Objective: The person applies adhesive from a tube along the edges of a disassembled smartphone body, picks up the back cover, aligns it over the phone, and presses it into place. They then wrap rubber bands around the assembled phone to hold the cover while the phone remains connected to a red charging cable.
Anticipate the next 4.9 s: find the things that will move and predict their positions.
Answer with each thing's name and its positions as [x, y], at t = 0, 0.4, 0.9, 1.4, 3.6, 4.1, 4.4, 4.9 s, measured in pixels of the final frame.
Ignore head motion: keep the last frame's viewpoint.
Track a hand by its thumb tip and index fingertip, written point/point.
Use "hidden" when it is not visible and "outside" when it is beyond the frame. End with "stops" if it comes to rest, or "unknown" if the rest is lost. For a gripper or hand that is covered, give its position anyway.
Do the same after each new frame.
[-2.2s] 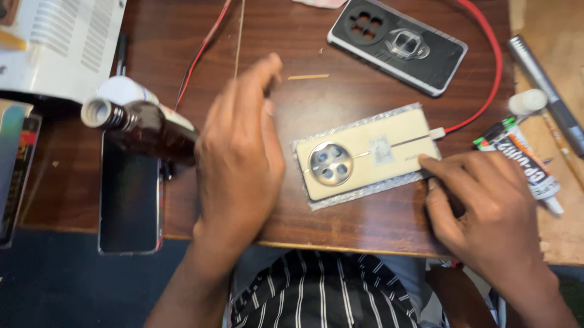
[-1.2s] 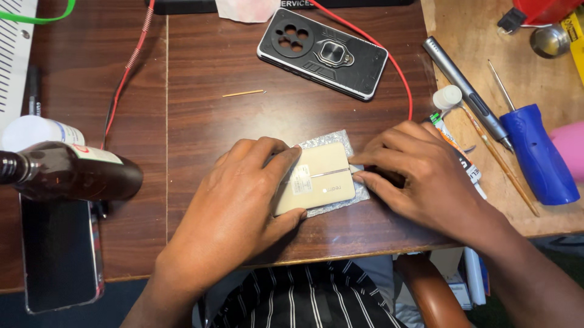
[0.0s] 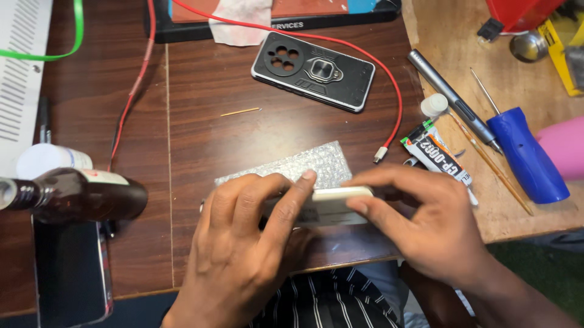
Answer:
cream smartphone: [306, 205] [317, 257] [309, 280] [309, 282] hidden hidden hidden [276, 247]
left hand: [307, 232]/[311, 174] [322, 276]/[320, 249] [315, 298]/[309, 268] [318, 303]/[309, 271] unknown
right hand: [354, 204]/[348, 187] [364, 265]/[358, 233] [356, 307]/[335, 262] [361, 294]/[341, 265] outside outside outside [224, 106]/[234, 96]

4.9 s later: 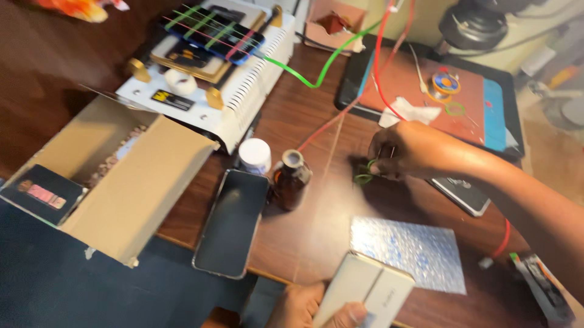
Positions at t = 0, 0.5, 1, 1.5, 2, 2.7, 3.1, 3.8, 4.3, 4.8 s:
cream smartphone: [363, 299] [342, 302] [328, 298] [339, 290] [354, 288] [395, 311] [396, 294] [355, 266] [364, 280] [367, 303]
green rubber band: hidden [416, 182] [396, 202] [392, 250] [409, 270] [438, 304] [404, 301] [345, 235] [350, 251] [355, 266]
left hand: [356, 310]/[357, 295] [343, 298]/[349, 286] [332, 282]/[336, 277] [329, 259]/[349, 263] [347, 256]/[372, 270] [394, 313]/[394, 287] [391, 298]/[392, 281] [358, 257]/[359, 241] [329, 261]/[370, 238] [384, 315]/[391, 297]
right hand: [371, 170]/[380, 167] [417, 180]/[419, 164] [407, 200]/[396, 195] [399, 254]/[398, 249] [407, 278]/[399, 273] outside/[431, 267] outside/[366, 309] outside/[377, 308] outside/[408, 307] [385, 245]/[364, 238]

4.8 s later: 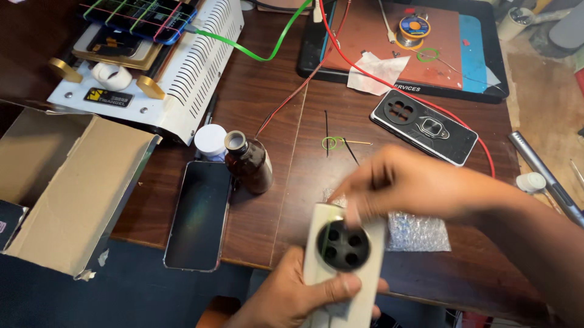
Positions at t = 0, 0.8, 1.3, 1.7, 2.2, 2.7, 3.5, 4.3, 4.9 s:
cream smartphone: [342, 273] [340, 290] [348, 276] [346, 279] [368, 280] [318, 241] [292, 259] [316, 272] [342, 292]
green rubber band: [327, 239] [320, 253] [321, 233] [319, 226] [349, 255] [293, 220] [270, 243] [290, 241] [317, 258]
green rubber band: [337, 140] [357, 139] [385, 239] [425, 263] [397, 266] [337, 224] [298, 229] [324, 239] [348, 283]
green rubber band: [328, 143] [328, 143] [328, 143] [328, 143] [328, 143] [328, 143] [328, 143] [352, 233] [441, 260]
left hand: [356, 284]/[369, 264] [372, 290]/[370, 266] [372, 264]/[376, 246] [363, 271]/[379, 260] [390, 296]/[388, 270] [351, 243]/[350, 236] [314, 247]/[318, 229] [334, 265]/[343, 249] outside/[370, 285]
right hand: [353, 212]/[334, 209] [362, 135]/[364, 131] [394, 252]/[395, 236] [439, 285]/[424, 249] outside/[390, 235] [363, 289]/[362, 256] [356, 144]/[347, 134] [361, 244]/[355, 231] outside/[415, 261]

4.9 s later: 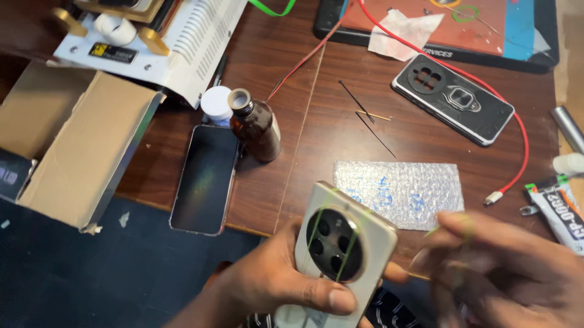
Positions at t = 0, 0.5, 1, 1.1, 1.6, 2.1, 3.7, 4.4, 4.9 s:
cream smartphone: [339, 264] [351, 284] [361, 264] [371, 270] [365, 289] [321, 233] [288, 197] [308, 247] [311, 240]
green rubber band: [317, 228] hidden hidden hidden hidden hidden hidden hidden [292, 224]
green rubber band: [348, 255] hidden hidden hidden hidden hidden hidden hidden [323, 221]
green rubber band: [452, 239] [372, 263] [443, 263] [436, 287] [387, 288] [329, 229] hidden [310, 215] [308, 182]
green rubber band: hidden hidden hidden hidden hidden hidden hidden [353, 68] [344, 130]
left hand: [343, 303]/[371, 259] outside/[368, 304] [379, 298]/[386, 269] [373, 315]/[375, 285] [347, 326]/[360, 300] [309, 253]/[320, 234] [294, 201]/[282, 191] [325, 259]/[323, 239] [337, 225]/[341, 219]
right hand: [451, 312]/[423, 239] [419, 308]/[383, 249] [541, 249]/[452, 190] [532, 298]/[418, 212] [389, 317]/[368, 280] [345, 67]/[345, 64] outside [358, 59]/[358, 63] [377, 119]/[369, 109]

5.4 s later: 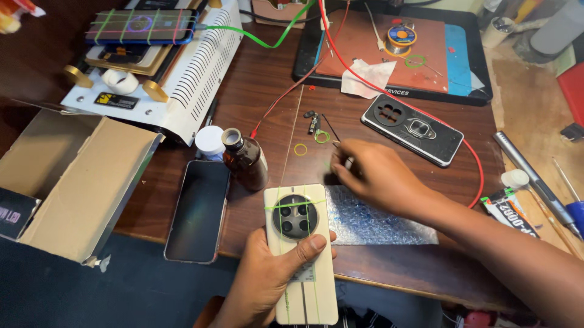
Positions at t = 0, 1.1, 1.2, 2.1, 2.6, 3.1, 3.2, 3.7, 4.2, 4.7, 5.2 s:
cream smartphone: [301, 255] [314, 235] [314, 233] [390, 285] [454, 295] [406, 190] [398, 173] [384, 155] [441, 190] [418, 303] [406, 282]
green rubber band: [281, 237] [289, 226] [287, 221] [391, 313] [459, 325] [421, 196] [411, 175] [394, 151] hidden hidden hidden
green rubber band: [308, 230] [312, 210] [311, 206] [387, 280] [453, 280] [398, 171] [384, 151] [375, 130] hidden hidden hidden
green rubber band: [292, 204] [290, 196] [284, 195] [316, 265] [359, 266] [345, 262] [347, 255] [346, 227] [330, 212] [335, 278] [331, 263]
green rubber band: hidden [405, 260] [388, 271] [468, 277] [422, 276] [409, 246] [430, 246] [406, 257] [497, 295] [465, 305] [391, 277]
left hand: [321, 239]/[325, 233] [336, 223]/[337, 209] [331, 216]/[333, 204] [355, 295]/[361, 279] [406, 297]/[415, 281] [353, 211]/[373, 206] [347, 202]/[365, 199] [341, 179]/[354, 177] [382, 218]/[384, 202] [377, 317]/[386, 286] [377, 286]/[375, 263]
right hand: [335, 173]/[340, 167] [381, 295]/[400, 229] [364, 312]/[391, 235] outside/[453, 248] [417, 325]/[410, 213] outside/[504, 264] [550, 307]/[488, 239] outside/[506, 285] [510, 288]/[449, 220] outside/[441, 262] [440, 319]/[471, 278]

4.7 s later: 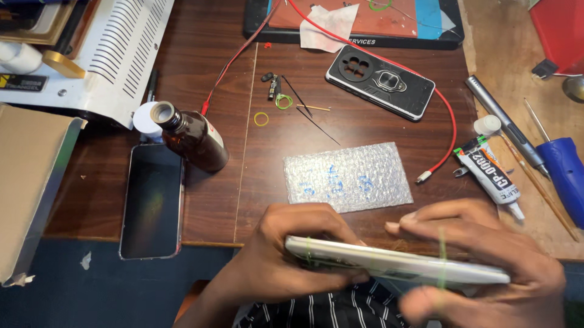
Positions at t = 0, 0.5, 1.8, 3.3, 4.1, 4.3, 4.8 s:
cream smartphone: [394, 264] [381, 245] [361, 181] [292, 232] [336, 278] [299, 252] [345, 286]
green rubber band: hidden hidden [378, 198] [272, 206] hidden hidden hidden
green rubber band: hidden hidden [357, 163] [301, 203] hidden hidden hidden
green rubber band: [308, 251] [303, 236] [290, 220] [288, 298] hidden hidden hidden
green rubber band: [442, 260] [366, 241] [346, 197] [302, 248] [304, 311] [279, 302] [292, 298]
yellow rubber band: [261, 118] [261, 118] [261, 118] [324, 193] [334, 217] [333, 273] [334, 235]
left hand: [354, 284]/[361, 251] [352, 252]/[349, 229] [337, 208]/[342, 191] [287, 206]/[312, 204] [330, 297]/[341, 291] [296, 261]/[324, 255] [344, 297]/[342, 278]
right hand: [405, 307]/[415, 218] [417, 277]/[447, 233] [449, 202]/[434, 173] [328, 205]/[329, 193] [381, 303]/[332, 214] [433, 286]/[370, 211] [348, 255]/[322, 237]

